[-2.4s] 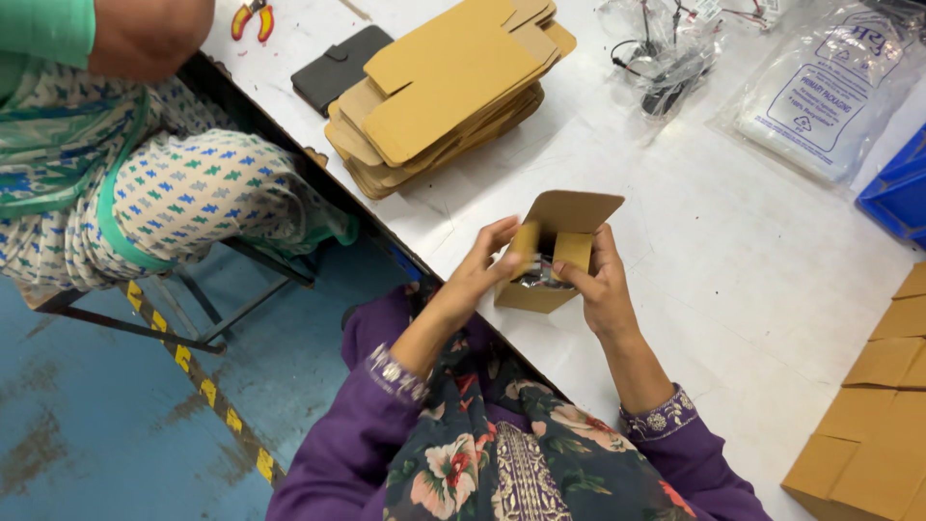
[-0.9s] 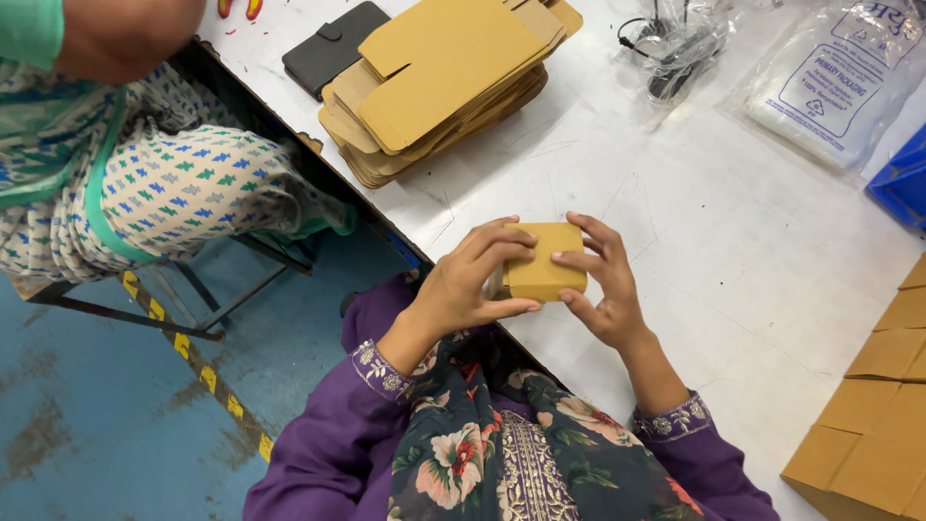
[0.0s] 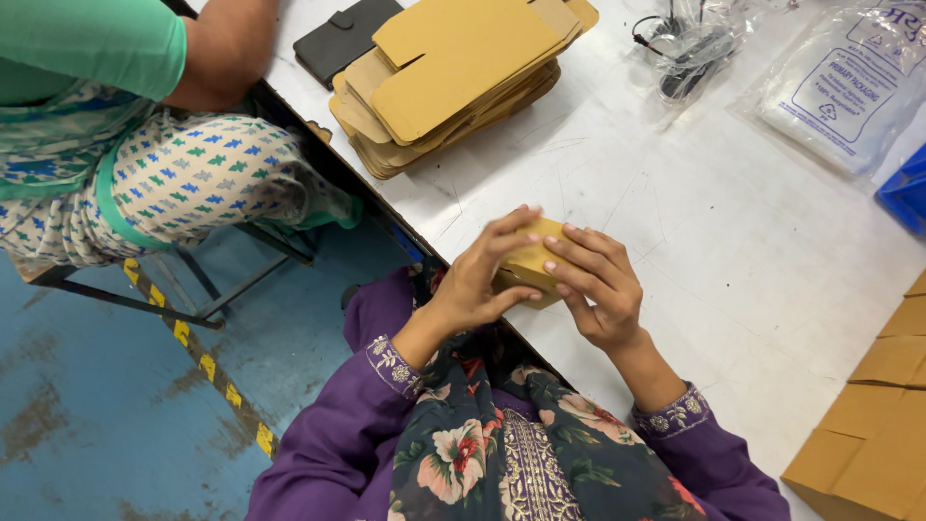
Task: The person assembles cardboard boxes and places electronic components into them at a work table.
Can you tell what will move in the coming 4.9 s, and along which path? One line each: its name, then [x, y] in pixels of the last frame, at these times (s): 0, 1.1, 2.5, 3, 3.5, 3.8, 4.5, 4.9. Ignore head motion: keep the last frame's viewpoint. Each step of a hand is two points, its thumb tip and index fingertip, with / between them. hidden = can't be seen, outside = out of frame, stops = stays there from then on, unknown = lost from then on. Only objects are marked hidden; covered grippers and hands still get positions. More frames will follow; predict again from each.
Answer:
small brown cardboard box: [535, 263] [595, 241] outside [857, 214] stops
brown folding cardboard box: [466, 61] [466, 61] [466, 61] [466, 61] [466, 61] [454, 50] outside [662, 66]
left hand: [542, 298]/[537, 235] [543, 285]/[551, 217] [578, 284]/[581, 267] [579, 291]/[579, 278] [470, 166]/[438, 108] [492, 164]/[486, 134] [492, 182]/[484, 146] [458, 141]/[451, 104]
right hand: [553, 280]/[546, 263] [539, 286]/[550, 274] [861, 238]/[885, 181] [637, 107]/[645, 96] [553, 104]/[558, 93] [511, 104]/[498, 114] [612, 41]/[613, 26] [686, 105]/[685, 95]

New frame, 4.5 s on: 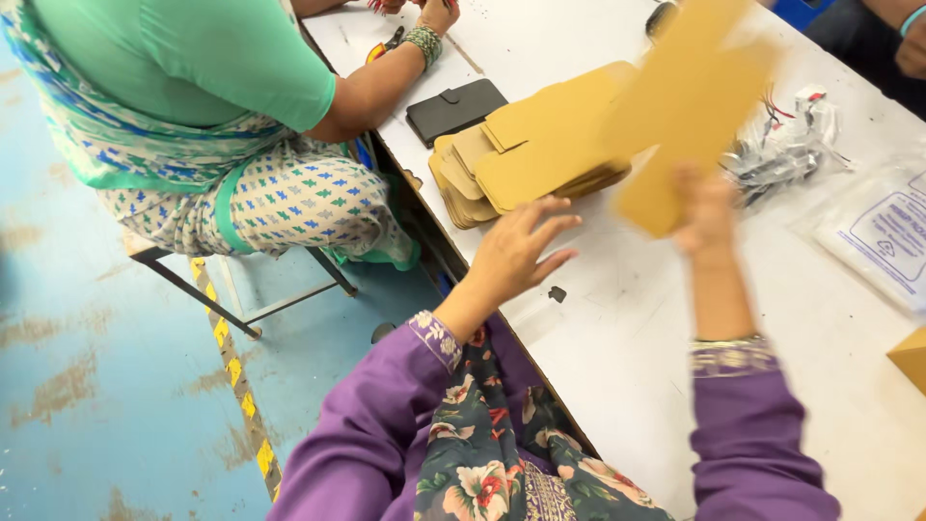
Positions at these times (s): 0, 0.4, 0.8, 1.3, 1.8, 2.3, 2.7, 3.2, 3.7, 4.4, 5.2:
brown folding cardboard box: [692, 98] [737, 184] [720, 167] [724, 267] [678, 323] [681, 325] [665, 343] [671, 342] [652, 361] [679, 330] [651, 354]
left hand: [572, 254]/[572, 223] [545, 213]/[547, 182] [542, 212]/[543, 187] [596, 249]/[590, 205] [589, 311]/[597, 303] [623, 338]/[621, 287] [628, 356]/[617, 317] [625, 352]/[611, 332] [595, 380]/[598, 354] [680, 358]/[704, 273] [645, 321]/[670, 304]
right hand: [697, 157]/[699, 145] [757, 224]/[756, 214] [759, 197]/[762, 196] [792, 295]/[809, 281] [765, 347]/[752, 322] [679, 323]/[686, 296] [642, 354]/[666, 319] [635, 377]/[653, 323] [610, 385]/[636, 315] [658, 357]/[680, 308] [618, 370]/[682, 337]

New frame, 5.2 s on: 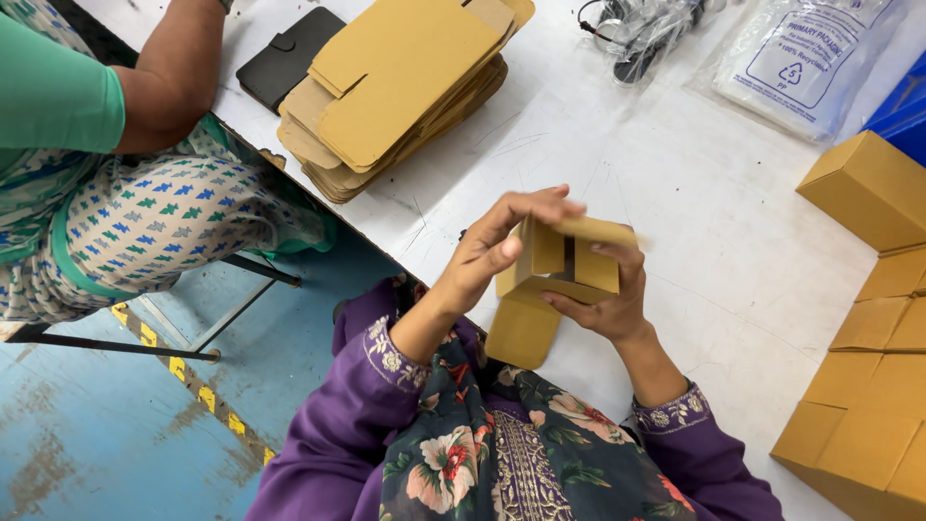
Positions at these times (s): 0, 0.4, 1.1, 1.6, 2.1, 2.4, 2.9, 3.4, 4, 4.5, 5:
brown folding cardboard box: [557, 272] [555, 277] [549, 277] [538, 271] [535, 294] [541, 302] [622, 238] [604, 323] [547, 211] [567, 211] [573, 193]
wired LED light in clear plastic bag: hidden hidden hidden hidden hidden hidden [655, 31] [655, 31] [655, 31] [654, 32] [696, 171]
left hand: [526, 250]/[554, 217] [550, 308]/[551, 256] [541, 286]/[548, 261] [530, 303]/[550, 275] [530, 324]/[540, 300] [535, 327]/[550, 318] [467, 272]/[446, 222] [560, 371]/[569, 281] [534, 255]/[503, 199] [553, 271]/[530, 208] [557, 261]/[531, 198]
right hand: [540, 293]/[588, 240] [538, 306]/[631, 254] [524, 306]/[595, 251] [518, 308]/[595, 227] [535, 323]/[580, 293] [542, 325]/[583, 297] [694, 216]/[668, 194] [565, 274]/[547, 266] [627, 219]/[632, 215] [600, 72]/[643, 33] [685, 162]/[707, 170]

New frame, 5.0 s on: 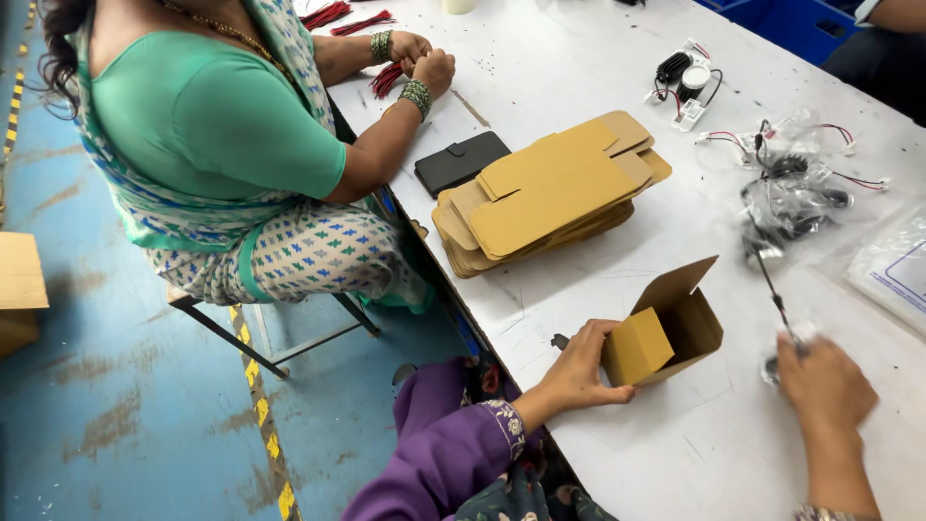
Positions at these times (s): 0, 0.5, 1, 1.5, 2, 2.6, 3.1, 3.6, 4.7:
brown folding cardboard box: [664, 333] [662, 333] [663, 339] [657, 339] [655, 345] [663, 343] [669, 345] [676, 347] [681, 351]
wired LED light in clear plastic bag: [793, 355] [826, 310] [892, 135] [838, 207] [741, 334] [683, 325] [677, 339] [672, 355] [672, 355]
left hand: [631, 390]/[621, 323] [632, 393]/[622, 324] [629, 393]/[622, 328] [623, 393]/[617, 329] [623, 395]/[619, 330] [628, 400]/[626, 332] [625, 401]/[625, 332] [626, 400]/[626, 332] [622, 404]/[634, 339]
right hand: [782, 341]/[805, 357] [861, 279]/[841, 277] [867, 204]/[872, 206] unknown

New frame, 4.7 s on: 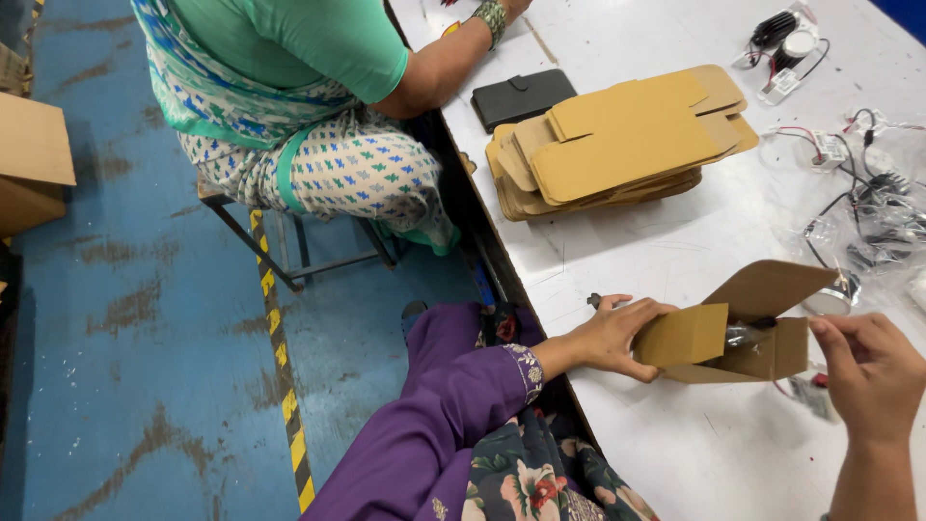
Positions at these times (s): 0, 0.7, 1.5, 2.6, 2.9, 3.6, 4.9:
brown folding cardboard box: [726, 339] [708, 337] [720, 347] [695, 340] [697, 340] [713, 344] [720, 374]
wired LED light in clear plastic bag: [745, 339] [745, 339] [745, 339] [730, 348] [727, 344] [744, 351] [710, 387]
left hand: [653, 381]/[677, 320] [651, 385]/[674, 319] [653, 385]/[675, 321] [648, 381]/[670, 319] [649, 381]/[670, 319] [652, 385]/[674, 319] [746, 353]/[737, 307]
right hand: [817, 332]/[815, 330] [740, 362]/[731, 356] [675, 430]/[720, 406] [736, 361]/[724, 319] [743, 370]/[746, 348] [781, 365]/[774, 346] [757, 360]/[752, 332]

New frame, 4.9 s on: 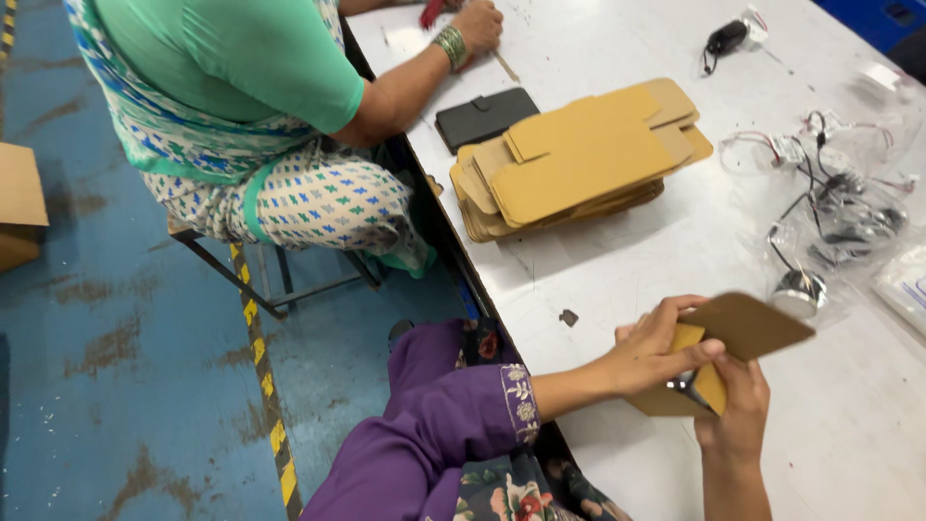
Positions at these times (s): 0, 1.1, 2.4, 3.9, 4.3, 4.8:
brown folding cardboard box: [692, 369] [723, 374] [724, 378] [794, 370] [922, 451] outside
left hand: [712, 347]/[702, 302] [668, 358]/[690, 344] [670, 415]/[698, 362] [719, 405]/[727, 364] [644, 382]/[646, 347] [593, 219]/[594, 162]
right hand: [726, 353]/[719, 325] [722, 366]/[734, 366] [699, 411]/[698, 394] [671, 402]/[776, 407] [840, 462]/[873, 408] [895, 441]/outside

